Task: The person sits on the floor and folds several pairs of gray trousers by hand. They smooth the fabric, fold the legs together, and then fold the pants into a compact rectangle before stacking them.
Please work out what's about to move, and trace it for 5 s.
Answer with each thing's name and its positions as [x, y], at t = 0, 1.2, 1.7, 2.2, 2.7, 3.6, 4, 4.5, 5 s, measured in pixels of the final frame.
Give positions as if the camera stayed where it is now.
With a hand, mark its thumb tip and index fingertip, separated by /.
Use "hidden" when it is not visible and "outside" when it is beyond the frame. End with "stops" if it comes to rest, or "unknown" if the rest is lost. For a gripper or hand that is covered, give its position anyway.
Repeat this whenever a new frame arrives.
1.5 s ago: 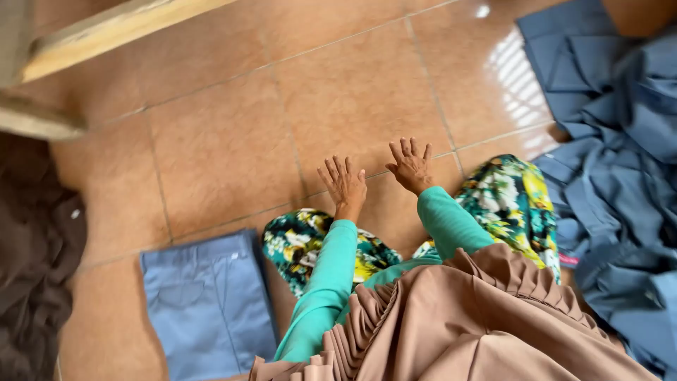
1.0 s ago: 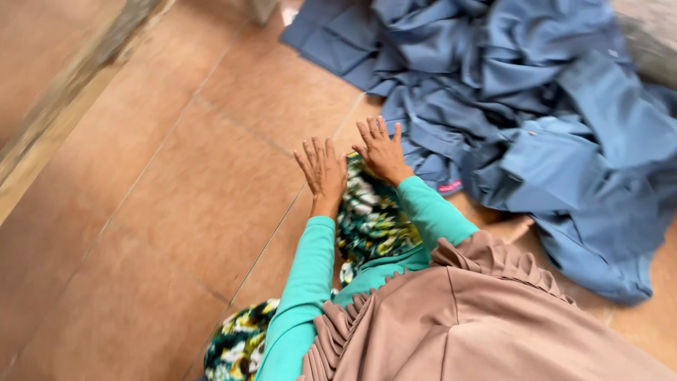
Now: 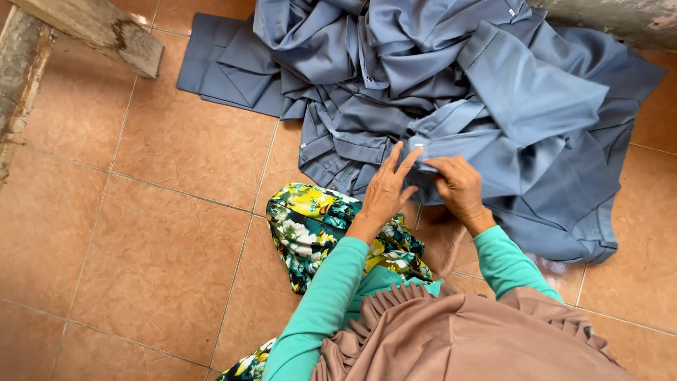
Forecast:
blue-gray trousers: [513, 127] [451, 154] [424, 156] [300, 96] [267, 176] [199, 284] [206, 276] [146, 345] [174, 352]
left hand: [415, 189]/[419, 148] [320, 167]/[317, 159] [272, 153]/[267, 129] [126, 198]/[111, 178] [184, 333]/[187, 330] [162, 364]/[214, 325] [175, 359]/[197, 340] outside outside
right hand: [435, 172]/[424, 163] [335, 155]/[330, 156] [413, 185]/[417, 179] [300, 54]/[310, 54] [261, 186]/[265, 185] [201, 334]/[208, 328] [248, 269]/[248, 268] [201, 227]/[196, 228] [250, 248]/[241, 258]

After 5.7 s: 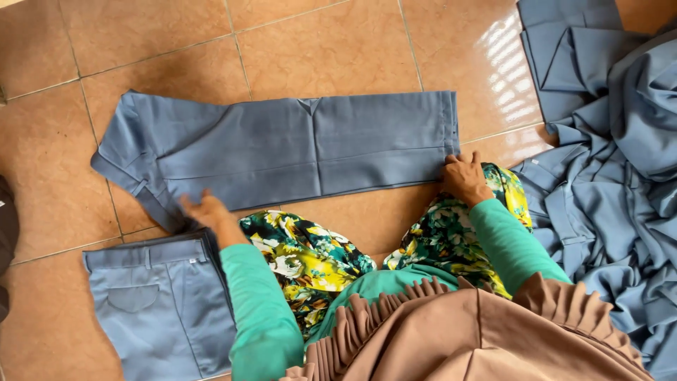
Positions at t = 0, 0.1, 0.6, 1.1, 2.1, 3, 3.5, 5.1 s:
blue-gray trousers: [280, 150] [279, 153] [279, 149] [286, 147] [290, 144] [289, 141] [291, 142] [333, 141]
left hand: [204, 190]/[186, 194] [247, 174]/[246, 169] [317, 195]/[317, 187] [317, 185]/[316, 185] [329, 199]/[327, 175] [323, 154]/[334, 154] [299, 171]/[289, 169] [402, 215]/[401, 210]
right hand: [438, 184]/[445, 178] [451, 164]/[440, 165] [432, 144]/[451, 127] [436, 136]/[446, 134] [460, 129]/[460, 124] [345, 124]/[351, 96] [411, 153]/[427, 132] [372, 187]/[368, 161]

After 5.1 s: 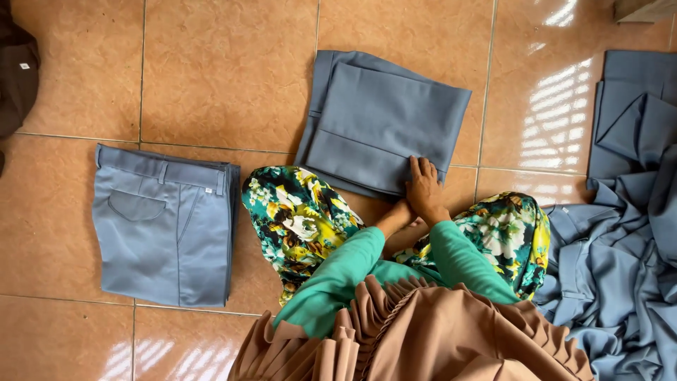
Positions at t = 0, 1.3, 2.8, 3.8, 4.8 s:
blue-gray trousers: [383, 125] [411, 134] [404, 128] [338, 121] [186, 206]
left hand: [421, 219]/[420, 214] [371, 165]/[353, 159] [394, 175]/[374, 177] [261, 175]/[254, 159] [178, 282]/[153, 293]
right hand: [407, 183]/[413, 156] [429, 205]/[449, 161] [421, 185]/[419, 184] [379, 78]/[378, 67] [212, 198]/[221, 173]

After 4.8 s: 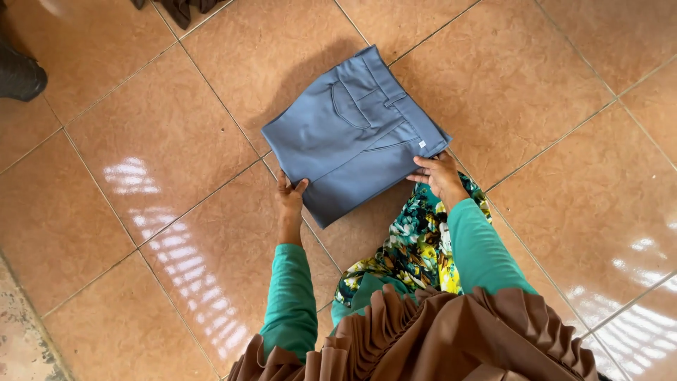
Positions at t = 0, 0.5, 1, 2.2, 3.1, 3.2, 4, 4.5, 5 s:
blue-gray trousers: [354, 135] [356, 134] [374, 134] stops
left hand: [310, 179]/[284, 167] [335, 165]/[308, 143] [391, 165]/[377, 140] [520, 208]/[521, 180] [588, 333]/[597, 308] [606, 366]/[619, 343] outside outside outside
right hand: [412, 156]/[425, 146] [435, 145]/[457, 129] [402, 168]/[408, 140] [512, 216]/[538, 200] [587, 336]/[615, 340] [600, 363]/[630, 371] outside outside outside

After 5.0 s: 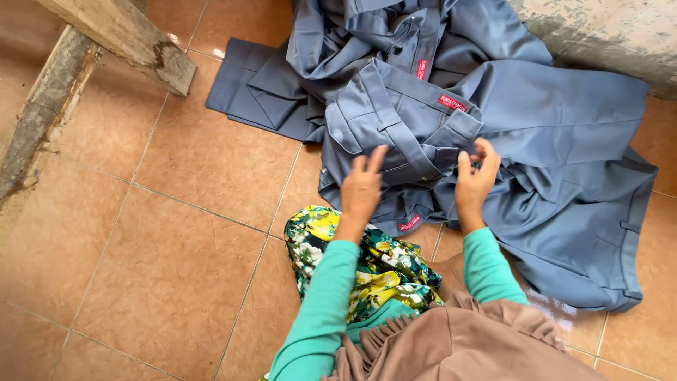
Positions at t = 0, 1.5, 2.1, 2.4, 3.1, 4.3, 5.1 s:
blue-gray trousers: [465, 122] [346, 179] [330, 193] [327, 194] [242, 258] [186, 346] outside
left hand: [378, 177]/[382, 147] [224, 262]/[237, 263] [240, 263]/[251, 267] [190, 279]/[202, 283] outside [206, 373]/[229, 362] outside
right hand: [461, 157]/[472, 143] [227, 259]/[223, 250] [255, 294]/[238, 278] [273, 266]/[249, 256] [245, 329]/[220, 331] [234, 299]/[223, 300] [190, 233]/[175, 242]

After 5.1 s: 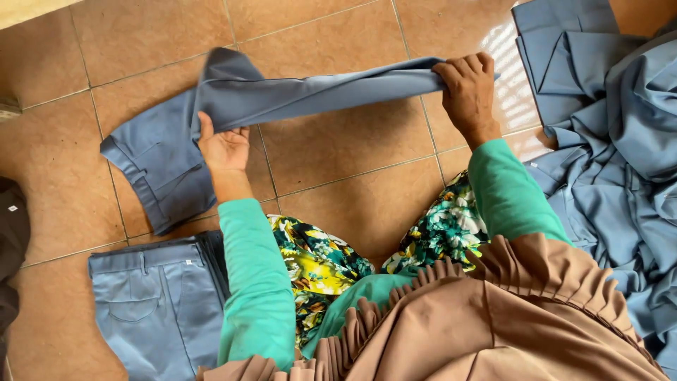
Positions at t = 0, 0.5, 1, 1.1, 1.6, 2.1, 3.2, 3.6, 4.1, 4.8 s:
blue-gray trousers: [270, 106] [288, 144] [279, 138] [280, 137] [287, 135] [284, 149] [352, 126] [324, 137] [315, 145] [368, 134]
left hand: [204, 114]/[219, 105] [259, 192]/[252, 205] [295, 181]/[300, 184] [291, 177]/[300, 183] [279, 164]/[278, 178] [291, 182]/[282, 195] [398, 152]/[390, 135] [386, 138]/[394, 142] [324, 167]/[314, 160] [388, 178]/[381, 156]
right hand: [447, 79]/[434, 72] [444, 135]/[432, 129] [393, 71]/[407, 52] [389, 76]/[406, 54] [429, 99]/[438, 95] [438, 140]/[447, 140] [533, 91]/[537, 79] [415, 101]/[427, 90] [426, 147]/[436, 129] [455, 126]/[461, 109]

